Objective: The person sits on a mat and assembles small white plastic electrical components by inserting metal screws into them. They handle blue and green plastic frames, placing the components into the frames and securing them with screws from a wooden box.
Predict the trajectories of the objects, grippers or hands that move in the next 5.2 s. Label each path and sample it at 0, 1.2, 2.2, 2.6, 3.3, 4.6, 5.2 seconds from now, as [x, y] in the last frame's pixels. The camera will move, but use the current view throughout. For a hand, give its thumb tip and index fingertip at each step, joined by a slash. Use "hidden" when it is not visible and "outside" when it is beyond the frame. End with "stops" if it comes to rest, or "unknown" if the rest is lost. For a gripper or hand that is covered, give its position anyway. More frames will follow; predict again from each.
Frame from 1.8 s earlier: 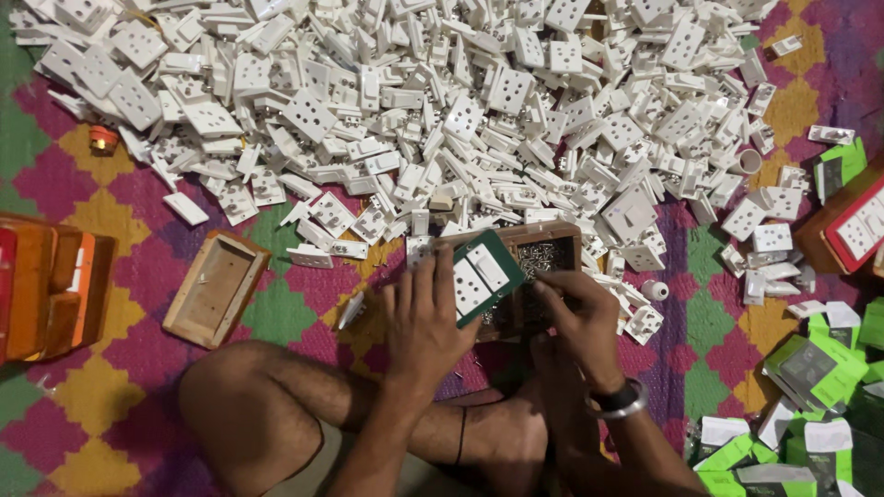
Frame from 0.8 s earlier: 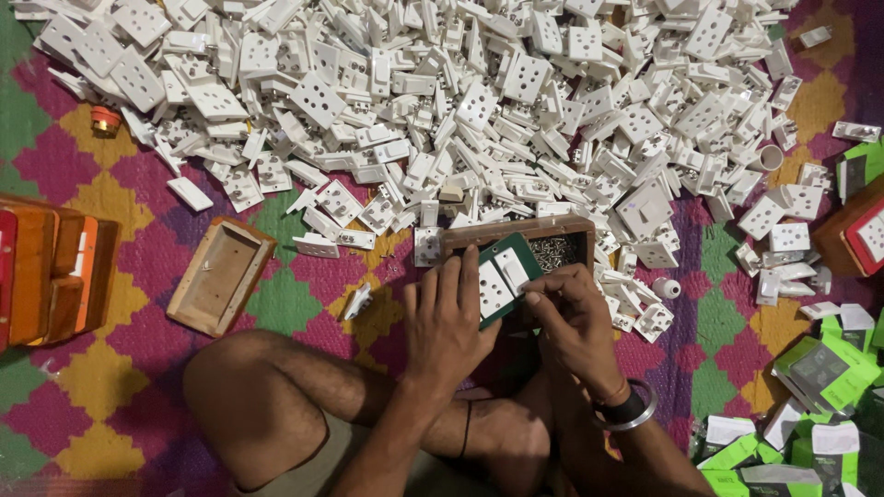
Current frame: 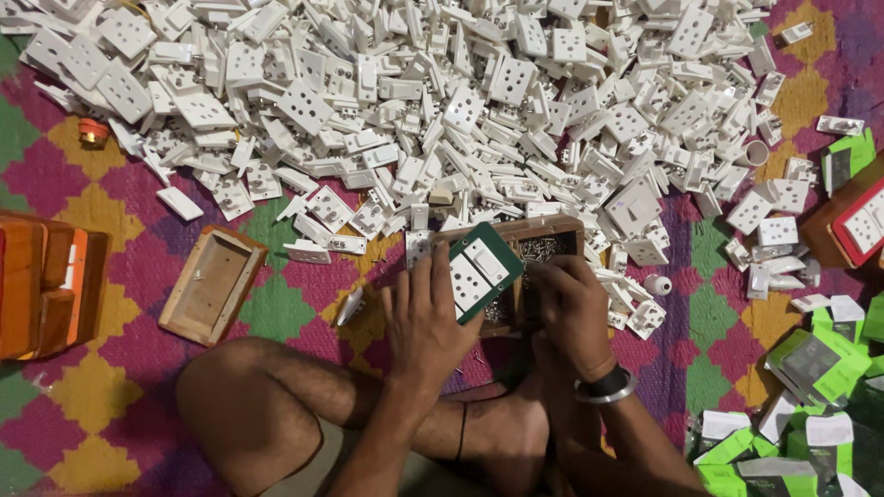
green switch plate with white sockets: [471, 277] [502, 297] [492, 295] [427, 274] [463, 290] [457, 290] [446, 281]
left hand: [479, 309]/[440, 244] [498, 336]/[483, 263] [499, 340]/[513, 297] [421, 283]/[417, 238] [442, 299]/[449, 245] [425, 286]/[459, 250] [413, 277]/[450, 256]
right hand: [542, 280]/[534, 266] [527, 281]/[526, 270] [542, 273]/[527, 260] [485, 311]/[482, 300] [510, 258]/[502, 261] [519, 275]/[511, 253] [502, 288]/[502, 244]

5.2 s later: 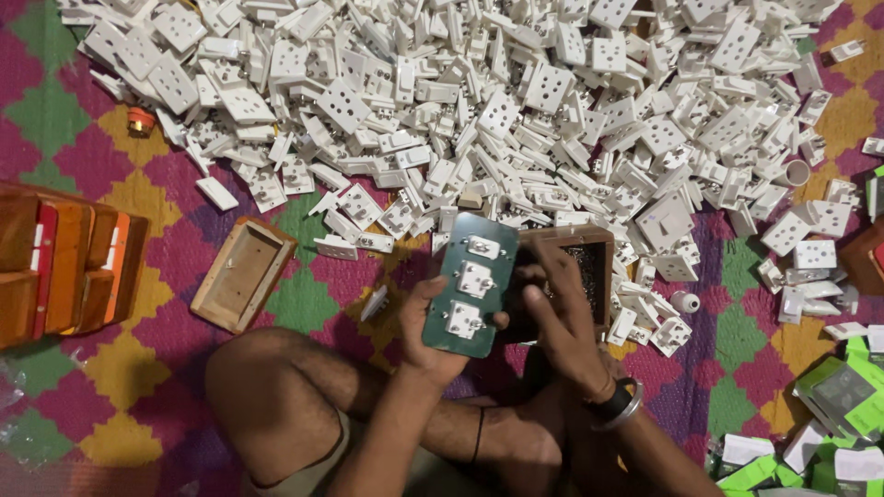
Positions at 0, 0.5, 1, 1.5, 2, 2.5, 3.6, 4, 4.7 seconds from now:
green switch plate with white sockets: [471, 284] [457, 275] [494, 303] [508, 309] stops
left hand: [439, 278]/[476, 260] [431, 270]/[460, 247] [488, 308]/[496, 263] [504, 319]/[515, 277] [504, 317]/[512, 275] [510, 322]/[519, 282] stops
right hand: [527, 295]/[529, 251] [496, 319]/[489, 303] [549, 291]/[544, 279] [544, 287]/[537, 279] [529, 288]/[539, 277] [539, 284]/[549, 279] [532, 292]/[542, 278] [531, 291]/[538, 280] [552, 277]/[548, 267]

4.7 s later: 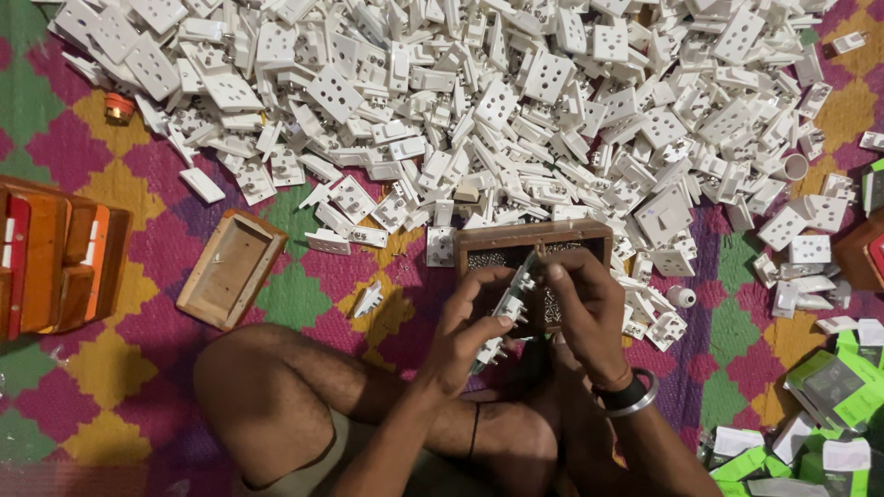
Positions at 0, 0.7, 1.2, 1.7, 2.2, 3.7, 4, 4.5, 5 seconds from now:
green switch plate with white sockets: [507, 306] [474, 291] [495, 306] [501, 308] [502, 308] [510, 314] [509, 312] [516, 304] [238, 247]
left hand: [504, 321]/[512, 278] [473, 303]/[473, 254] [492, 315]/[501, 269] [497, 322]/[505, 276] [500, 322]/[505, 276] [513, 328]/[515, 282] [512, 328]/[520, 282] [516, 339]/[519, 288] [283, 250]/[209, 194]
right hand: [550, 272]/[546, 262] [538, 291]/[543, 284] [539, 284]/[531, 275] [535, 286]/[530, 278] [524, 289]/[535, 279] [546, 271]/[543, 274] [543, 281]/[549, 279] [560, 278]/[554, 280] [545, 282]/[536, 280]

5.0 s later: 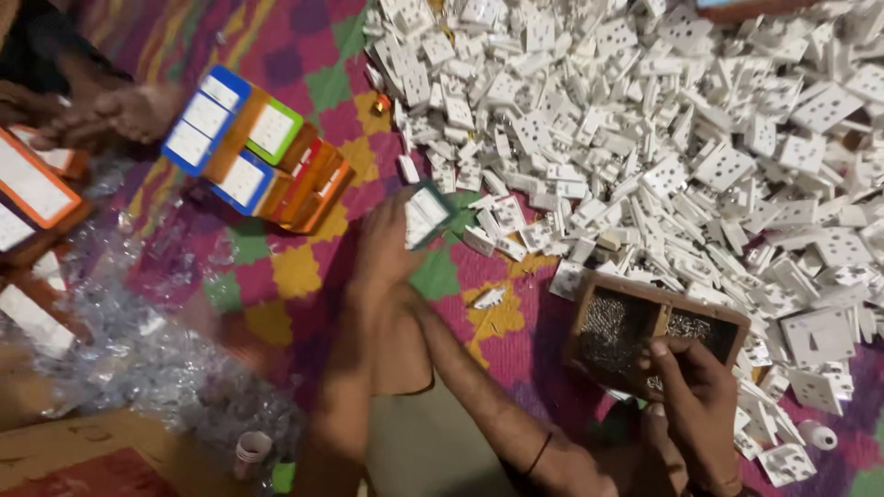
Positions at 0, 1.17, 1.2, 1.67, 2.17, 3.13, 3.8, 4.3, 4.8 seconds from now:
green switch plate with white sockets: [421, 215] [254, 134] [257, 134] [247, 144] stops
shallow wooden switchboard base: [418, 228] [265, 155] [267, 154] [259, 168] stops
left hand: [446, 232]/[420, 173] [285, 167]/[233, 121] [285, 169]/[233, 121] [243, 71]/[206, 25] [255, 66]/[230, 48] unknown
right hand: [658, 347]/[649, 344] [617, 353]/[617, 344] [617, 354]/[616, 344] [613, 361]/[615, 350] [601, 366]/[606, 355] [602, 400]/[607, 382] [869, 206]/outside outside outside

